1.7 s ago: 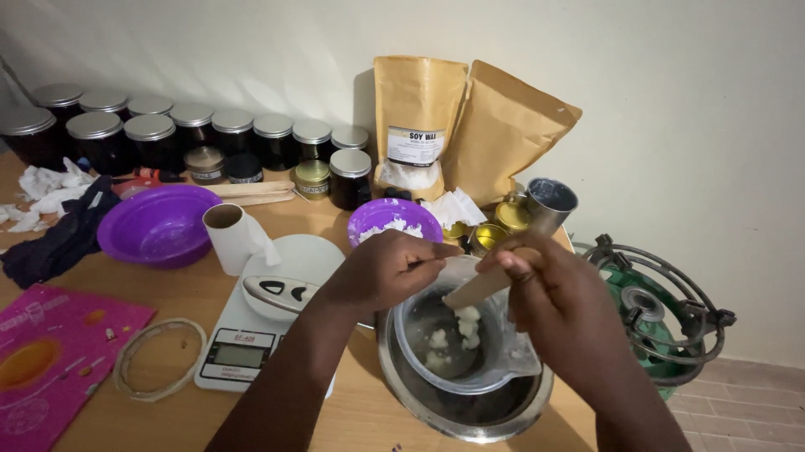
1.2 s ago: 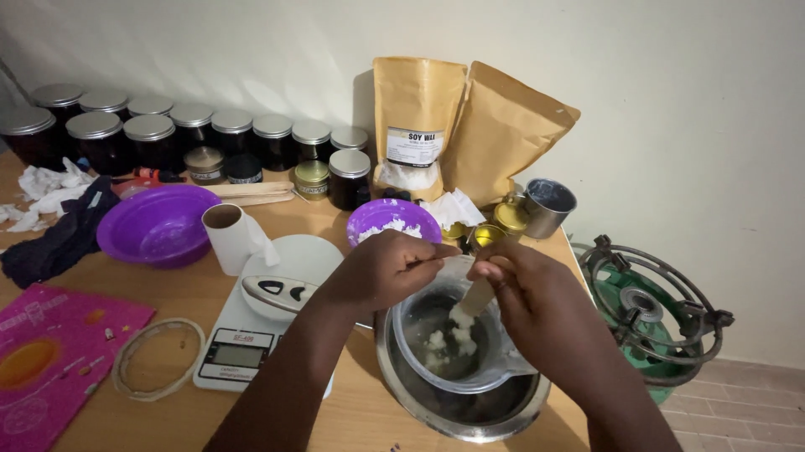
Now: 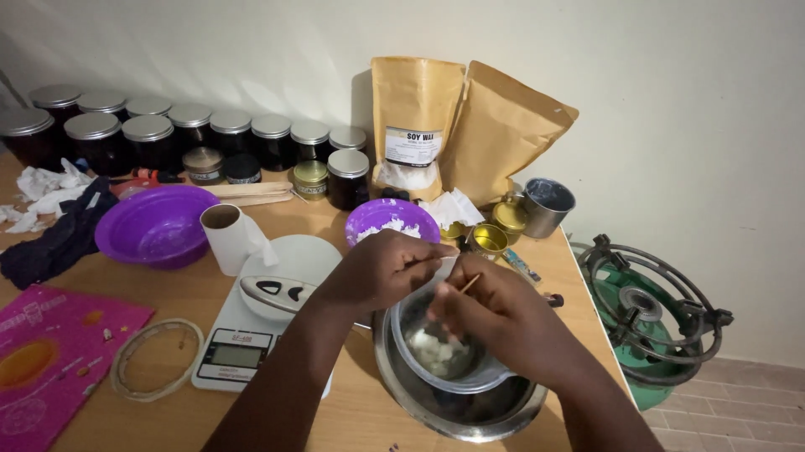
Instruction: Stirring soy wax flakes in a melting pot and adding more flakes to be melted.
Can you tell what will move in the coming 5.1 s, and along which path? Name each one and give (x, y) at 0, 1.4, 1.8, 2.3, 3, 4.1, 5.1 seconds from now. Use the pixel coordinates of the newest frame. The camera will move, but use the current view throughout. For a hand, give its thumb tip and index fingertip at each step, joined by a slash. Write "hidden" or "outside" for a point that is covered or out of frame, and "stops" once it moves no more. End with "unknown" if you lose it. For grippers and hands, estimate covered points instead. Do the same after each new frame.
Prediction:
flat wooden stirring stick: (460, 294) (589, 248) (559, 268) (642, 274) (573, 276) (538, 273) (484, 329)
right hand: (437, 289)/(442, 312) (640, 207)/(609, 247) (596, 232)/(584, 233) (705, 222)/(684, 222) (621, 235)/(610, 223) (573, 217)/(563, 223) (485, 312)/(496, 343)

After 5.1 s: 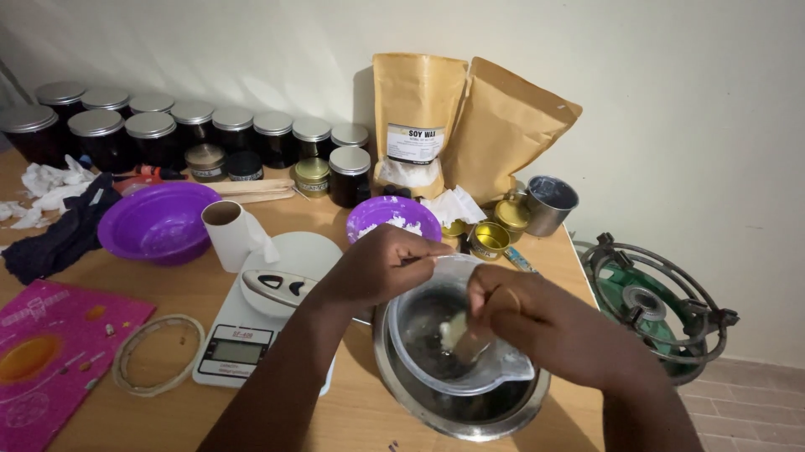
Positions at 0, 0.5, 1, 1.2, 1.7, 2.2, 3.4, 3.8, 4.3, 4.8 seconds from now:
flat wooden stirring stick: (484, 328) (453, 325) (454, 300) (450, 326) (464, 298) (479, 326) (455, 313) (478, 300) (465, 289) (482, 322)
right hand: (485, 310)/(497, 342) (471, 325)/(442, 325) (460, 285)/(446, 303) (457, 304)/(439, 319) (481, 278)/(456, 285) (488, 304)/(473, 320) (461, 289)/(457, 301) (502, 314)/(466, 310) (473, 280)/(459, 290) (491, 298)/(475, 318)

